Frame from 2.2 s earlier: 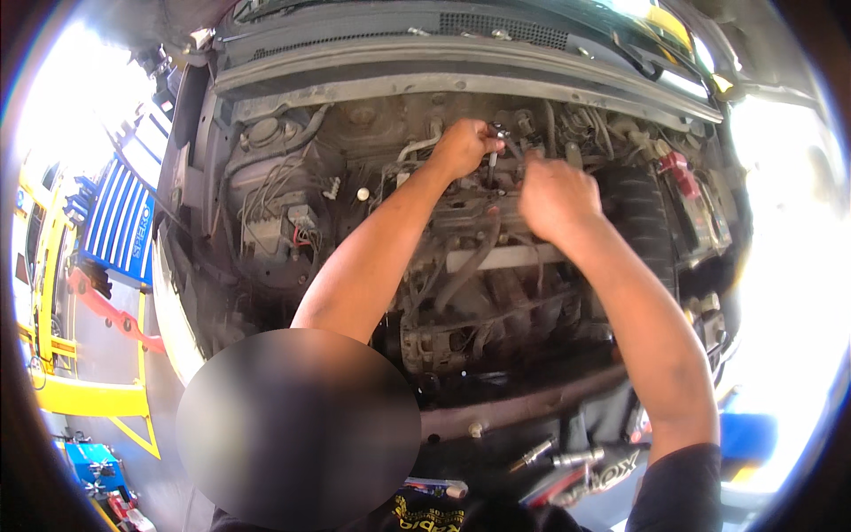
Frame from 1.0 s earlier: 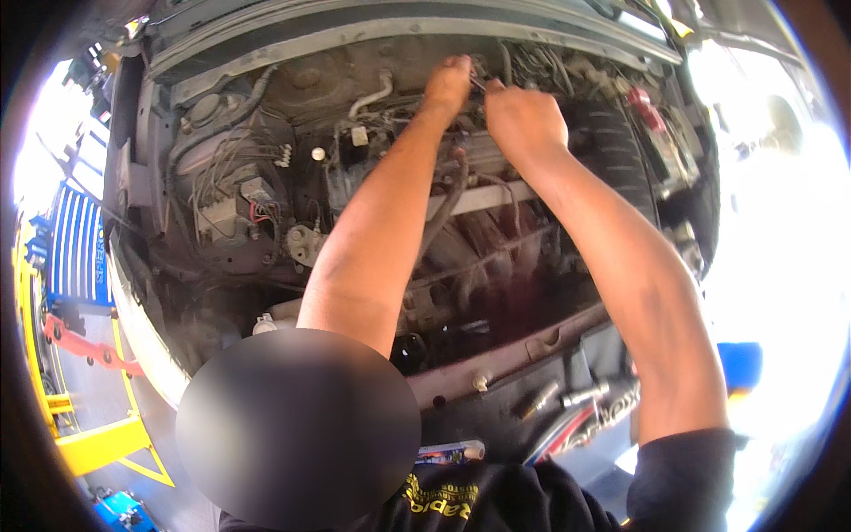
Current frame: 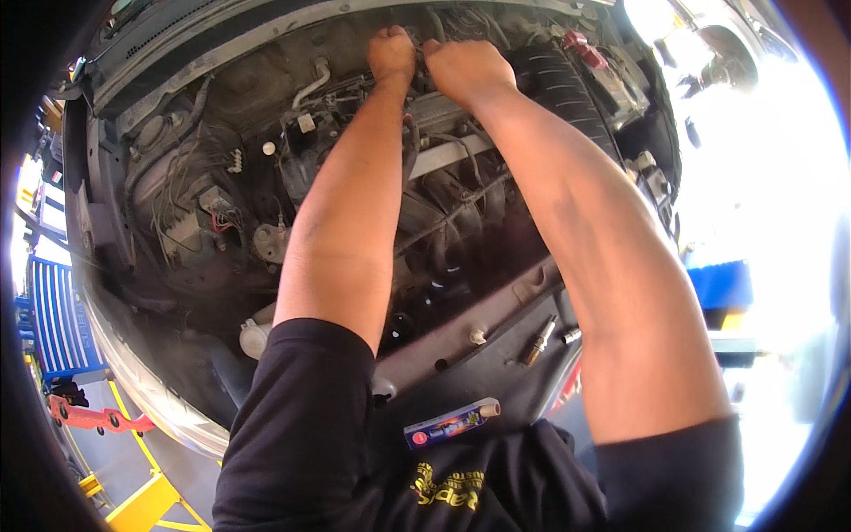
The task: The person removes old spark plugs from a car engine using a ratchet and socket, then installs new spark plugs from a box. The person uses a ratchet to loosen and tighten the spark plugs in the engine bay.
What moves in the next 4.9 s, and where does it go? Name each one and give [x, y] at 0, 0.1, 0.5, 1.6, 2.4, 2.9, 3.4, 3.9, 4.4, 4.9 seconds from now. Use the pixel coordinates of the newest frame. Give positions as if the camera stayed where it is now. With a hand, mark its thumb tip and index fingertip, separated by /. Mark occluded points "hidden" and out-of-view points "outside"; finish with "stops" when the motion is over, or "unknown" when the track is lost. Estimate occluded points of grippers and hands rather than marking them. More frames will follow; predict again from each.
ratchet with blue handle: [424, 49] [428, 52] [441, 51] [420, 53] [394, 63] [425, 54] [452, 45] [423, 67] [452, 46] [436, 41]
chrome socket extension: hidden hidden hidden [387, 60] [373, 73] [387, 73] hidden hidden hidden hidden
left hand: [391, 40]/[388, 43] [392, 34]/[394, 40] [395, 29]/[399, 38] [373, 36]/[382, 48] [365, 39]/[380, 50] [379, 43]/[381, 67] [414, 41]/[419, 54] [419, 65]/[416, 56] [422, 64]/[413, 58] [427, 66]/[418, 58]
right hand: [446, 61]/[441, 57] [451, 61]/[446, 53] [448, 59]/[455, 49] [444, 62]/[443, 56] [426, 77]/[424, 73] [452, 76]/[446, 64] [478, 48]/[460, 36] [432, 87]/[402, 45] [488, 51]/[449, 23] [490, 76]/[444, 28]

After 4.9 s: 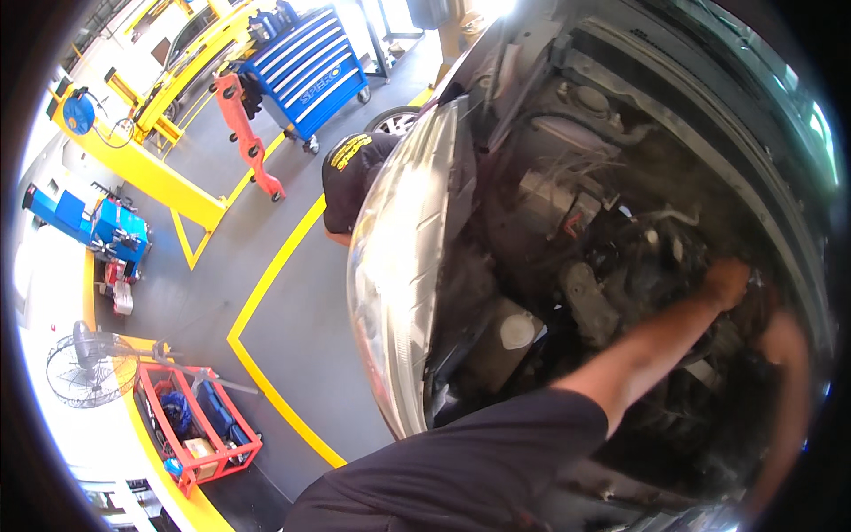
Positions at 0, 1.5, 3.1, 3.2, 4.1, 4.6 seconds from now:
right hand: [758, 346]/[770, 283] [763, 335]/[768, 301] [761, 315]/[762, 297] [761, 315]/[760, 297] [757, 308]/[758, 295] [770, 294]/[773, 271]

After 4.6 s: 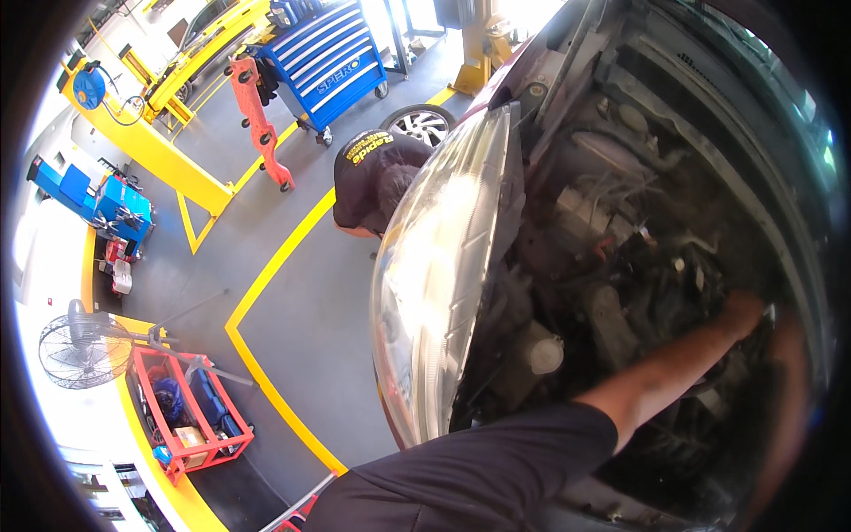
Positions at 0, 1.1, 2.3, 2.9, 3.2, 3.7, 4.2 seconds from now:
ratchet with blue handle: [773, 317] [766, 307] [748, 306] [742, 304] [751, 291] stops
chrome socket extension: hidden [755, 307] [734, 304] [729, 297] [736, 301] stops
left hand: [754, 315]/[754, 312] [749, 319]/[744, 308] [736, 298]/[739, 283] [734, 301]/[735, 291] [735, 309]/[739, 294] stops
right hand: [777, 325]/[783, 303] [768, 328]/[774, 291] [748, 326]/[747, 312] [740, 309]/[739, 300] [755, 307]/[758, 303] [759, 317]/[759, 294] [759, 320]/[757, 300]

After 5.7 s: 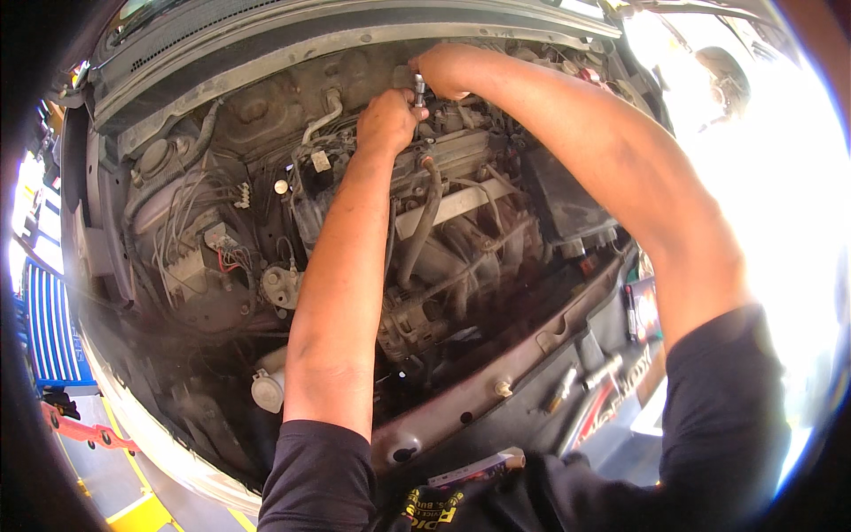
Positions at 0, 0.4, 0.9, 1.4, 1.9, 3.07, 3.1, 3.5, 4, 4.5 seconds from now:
ratchet with blue handle: [420, 77] [420, 79] [482, 102] [477, 106] hidden [429, 114] [417, 116] [441, 116] [435, 119] [482, 111]
right hand: [443, 86]/[437, 79] [444, 86]/[435, 80] [443, 103]/[430, 92] [414, 87]/[414, 95] [436, 86]/[441, 91] [413, 103]/[412, 101] [412, 104]/[411, 103] [418, 93]/[414, 97] [417, 96]/[414, 99] [442, 110]/[431, 92]

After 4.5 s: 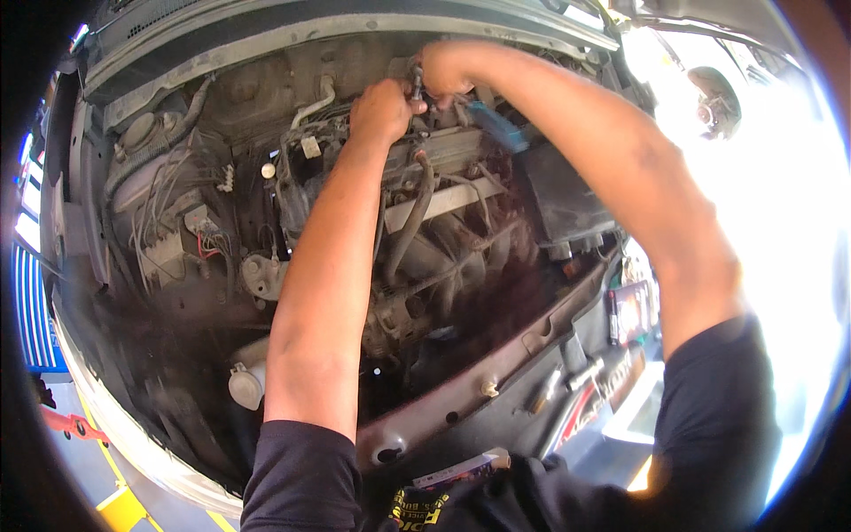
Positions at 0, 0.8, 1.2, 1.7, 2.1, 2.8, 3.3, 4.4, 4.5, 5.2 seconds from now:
ratchet with blue handle: [477, 110] [443, 116] [442, 116] [476, 110] [463, 114] [466, 98] [528, 161] [587, 385] stops
chrome socket extension: [416, 96] [415, 103] [416, 100] [416, 96] [415, 98] [416, 93] [404, 82] [411, 95] stops
right hand: [437, 106]/[427, 87] [429, 102]/[410, 73] [425, 94]/[410, 75] [437, 89]/[423, 69] [425, 94]/[418, 92] [422, 59]/[424, 74] [501, 167]/[486, 166] [452, 96]/[481, 103] [419, 84]/[446, 83] [425, 90]/[409, 81]

